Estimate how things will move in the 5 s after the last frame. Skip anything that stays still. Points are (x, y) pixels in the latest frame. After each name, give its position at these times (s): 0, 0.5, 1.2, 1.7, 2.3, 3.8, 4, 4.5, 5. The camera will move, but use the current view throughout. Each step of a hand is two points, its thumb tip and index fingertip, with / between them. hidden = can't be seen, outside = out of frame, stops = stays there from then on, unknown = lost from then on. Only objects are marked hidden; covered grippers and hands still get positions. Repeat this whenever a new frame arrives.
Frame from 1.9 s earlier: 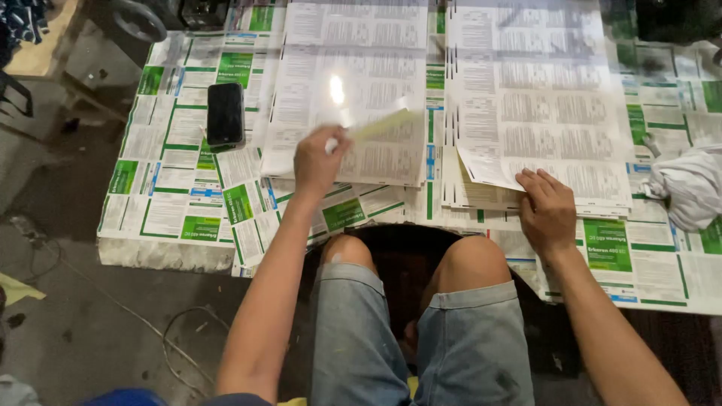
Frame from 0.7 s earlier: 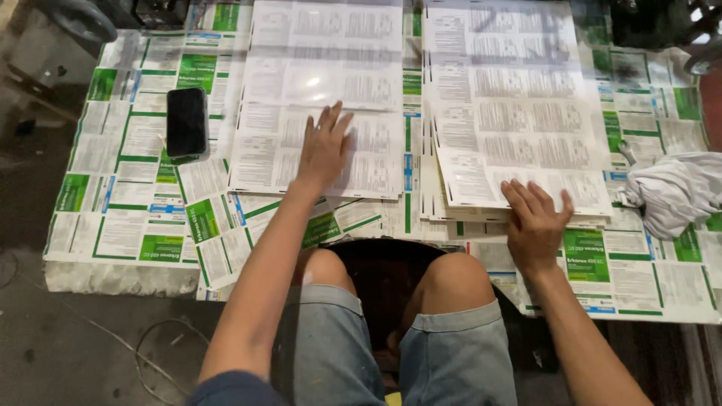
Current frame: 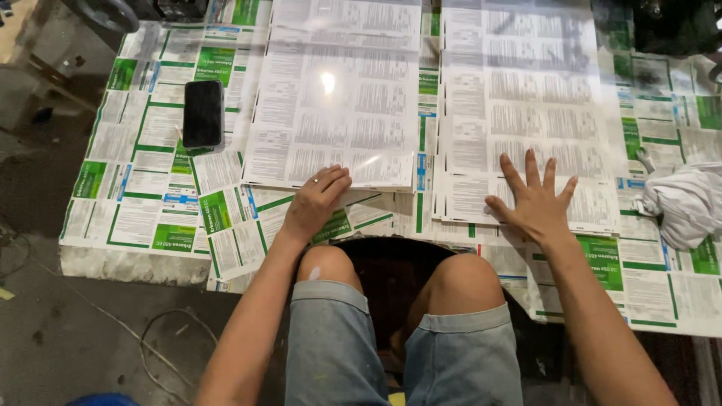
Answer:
glossy printed sheet: (338, 90) (341, 83) (342, 83) (341, 80) (348, 75) (344, 32) (346, 20) hidden hidden
glossy printed sheet: hidden hidden hidden hidden hidden (340, 119) (340, 119) (338, 85) (341, 76)
printed sheet with yellow backing: (522, 73) (522, 54) hidden hidden hidden hidden hidden hidden hidden
printed sheet with yellow backing: hidden (528, 146) (528, 146) (545, 126) (561, 123) (528, 105) (523, 90) (509, 57) (509, 29)
left hand: (343, 189)/(347, 180) (344, 182)/(345, 172) (345, 184)/(351, 169) (344, 180)/(350, 168) (350, 169)/(355, 159) (360, 159)/(361, 135) (356, 204)/(349, 170) (340, 185)/(343, 173) (337, 184)/(340, 174)
right hand: (486, 200)/(505, 157) (482, 169)/(504, 125) (484, 233)/(488, 174) (501, 231)/(492, 196) (510, 210)/(515, 201) (496, 242)/(510, 198) (494, 218)/(510, 176) (490, 188)/(510, 146) (483, 174)/(504, 122)

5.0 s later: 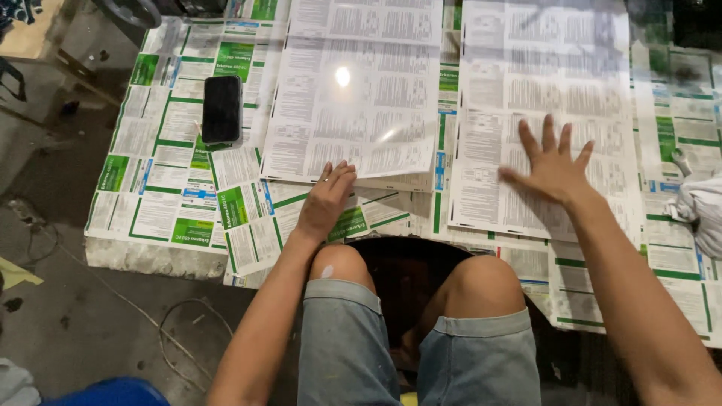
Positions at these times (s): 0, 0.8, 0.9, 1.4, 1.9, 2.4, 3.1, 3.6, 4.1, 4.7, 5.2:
glossy printed sheet: (357, 77) (349, 72) (349, 63) (353, 73) (359, 39) (359, 14) hidden hidden hidden hidden hidden
glossy printed sheet: hidden hidden hidden hidden (354, 99) (354, 99) (354, 99) (353, 83) (350, 75) (353, 77) (359, 58)
printed sheet with yellow backing: (541, 158) (555, 115) (552, 105) (568, 139) (562, 122) (557, 121) (544, 69) (540, 31) hidden hidden hidden
printed sheet with yellow backing: hidden hidden hidden hidden hidden hidden (539, 183) (539, 183) (536, 127) (562, 120) (566, 111)
left hand: (348, 184)/(352, 174) (347, 161)/(349, 155) (338, 152)/(341, 137) (345, 178)/(355, 159) (359, 127)/(365, 111) (373, 195)/(366, 165) (371, 190)/(370, 182) (367, 189)/(372, 175) (363, 169)/(364, 165) (362, 180)/(370, 164) (365, 149)/(373, 135)
right hand: (500, 177)/(524, 123) (524, 202)/(545, 196) (543, 183)/(548, 180) (546, 227)/(540, 218) (528, 240)/(523, 225) (504, 243)/(520, 207) (492, 183)/(517, 142) (484, 162)/(511, 116) (529, 230)/(512, 207) (517, 222)/(517, 198) (515, 217)/(535, 193)

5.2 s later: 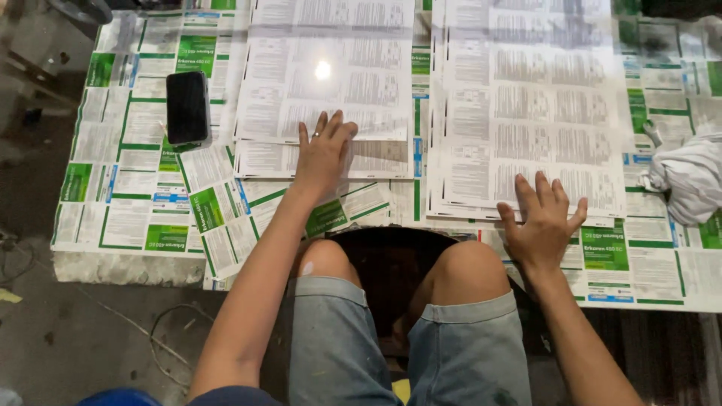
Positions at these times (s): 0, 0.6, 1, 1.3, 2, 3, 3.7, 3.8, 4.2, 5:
glossy printed sheet: (329, 47) (328, 15) hidden hidden hidden hidden hidden hidden hidden hidden
glossy printed sheet: (325, 158) (325, 158) (325, 158) (293, 72) (306, 77) (321, 68) (328, 37) (330, 33) (330, 10) hidden
printed sheet with yellow backing: (528, 96) (514, 98) (501, 72) (494, 38) hidden hidden hidden hidden hidden hidden
printed sheet with yellow backing: hidden hidden hidden (526, 179) (526, 179) (538, 84) (528, 97) (527, 96) (522, 102) (527, 80)
left hand: (345, 143)/(353, 128) (353, 162)/(351, 136) (348, 181)/(344, 162) (334, 176)/(337, 165) (335, 176)/(332, 171) (334, 181)/(338, 163) (346, 134)/(351, 122) (347, 127)/(352, 113) (353, 167)/(347, 144) (345, 189)/(338, 173)
right hand: (500, 204)/(519, 178) (506, 221)/(533, 185) (500, 201)/(523, 155) (496, 176)/(520, 129) (483, 223)/(494, 150) (506, 208)/(501, 184) (505, 207)/(523, 185) (504, 207)/(522, 185) (492, 245)/(517, 195) (495, 217)/(511, 174)

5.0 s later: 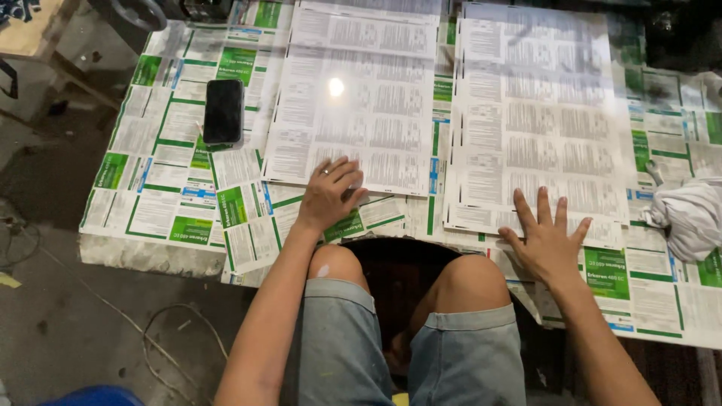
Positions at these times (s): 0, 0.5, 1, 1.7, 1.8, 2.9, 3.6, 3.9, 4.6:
glossy printed sheet: (354, 96) (362, 84) (358, 78) (352, 72) (352, 65) hidden hidden hidden hidden
printed sheet with yellow backing: (539, 107) (540, 73) (535, 38) hidden hidden hidden hidden hidden hidden
printed sheet with yellow backing: hidden (538, 198) (538, 198) (537, 117) (536, 117) (537, 110) (534, 110) (529, 84) (532, 41)
left hand: (364, 192)/(359, 176) (351, 187)/(360, 175) (354, 172)/(352, 168) (360, 165)/(355, 149) (362, 152)/(356, 132) (372, 192)/(357, 161) (369, 191)/(361, 175) (366, 190)/(361, 177) (360, 184)/(363, 164)
right hand: (501, 231)/(518, 192) (497, 174)/(518, 138) (501, 248)/(509, 190) (522, 226)/(519, 211) (523, 227)/(520, 215) (541, 199)/(552, 196) (498, 232)/(515, 196) (496, 200)/(512, 164) (494, 262)/(503, 191)

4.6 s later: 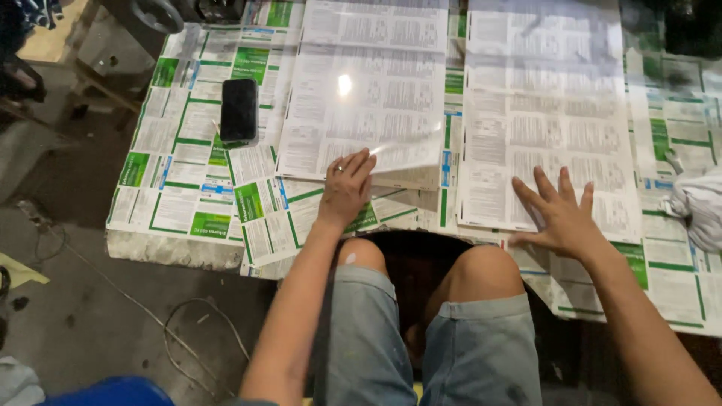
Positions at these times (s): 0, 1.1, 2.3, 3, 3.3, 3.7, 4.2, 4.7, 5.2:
glossy printed sheet: (367, 79) (363, 53) hidden hidden hidden hidden hidden hidden hidden
glossy printed sheet: hidden (358, 160) (358, 160) (359, 86) (359, 84) (360, 72) (364, 68) (367, 45) (364, 25)
printed sheet with yellow backing: (548, 130) (554, 109) (550, 93) (542, 46) (541, 31) hidden hidden hidden hidden
printed sheet with yellow backing: hidden hidden hidden (544, 163) (544, 163) (548, 100) (557, 101) (550, 101) (572, 108)
left hand: (370, 177)/(372, 157) (371, 138)/(377, 117) (373, 185)/(369, 171) (365, 184)/(368, 171) (368, 180)/(372, 164) (366, 155)/(368, 130) (372, 168)/(377, 148) (374, 129)/(380, 107) (383, 190)/(372, 161)
right hand: (509, 252)/(516, 180) (549, 218)/(542, 207) (519, 211)/(528, 181) (520, 170)/(537, 130) (508, 207)/(522, 147) (535, 212)/(526, 196) (534, 207)/(544, 210) (531, 206)/(545, 212) (546, 187)/(538, 174)

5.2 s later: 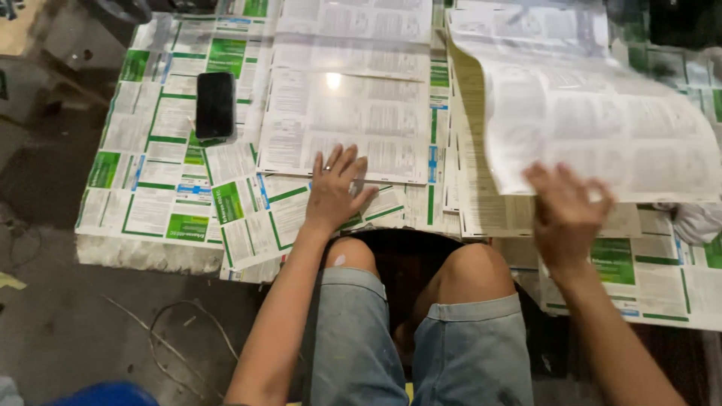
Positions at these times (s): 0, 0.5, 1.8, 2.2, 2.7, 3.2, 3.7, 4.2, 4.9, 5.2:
glossy printed sheet: (345, 113) (345, 113) (349, 68) (352, 65) (359, 62) (355, 33) (353, 6) hidden hidden hidden
glossy printed sheet: hidden hidden hidden hidden hidden (346, 145) (346, 145) (351, 74) (348, 71) (347, 68)
printed sheet with yellow backing: (570, 107) (540, 92) (537, 17) hidden hidden hidden hidden hidden hidden hidden
printed sheet with yellow backing: hidden hidden (550, 109) (559, 103) (555, 90) (549, 91) (541, 87) (551, 47) (544, 13) (544, 13)
printed sheet with yellow backing: hidden hidden hidden hidden hidden hidden hidden (537, 181) (537, 181) (533, 100)
left hand: (375, 189)/(363, 159) (369, 181)/(363, 161) (351, 157)/(349, 152) (346, 168)/(343, 145) (351, 165)/(358, 147) (354, 122)/(364, 105) (363, 187)/(356, 156) (353, 174)/(354, 162) (350, 169)/(351, 154) (346, 167)/(347, 154)
right hand: (540, 186)/(532, 173) (502, 213)/(520, 170) (534, 202)/(525, 193) (535, 208)/(529, 192) (506, 209)/(516, 185) (505, 211)/(515, 186) (502, 230)/(524, 188) (496, 178)/(521, 135) (504, 225)/(505, 170) (532, 184)/(534, 180)

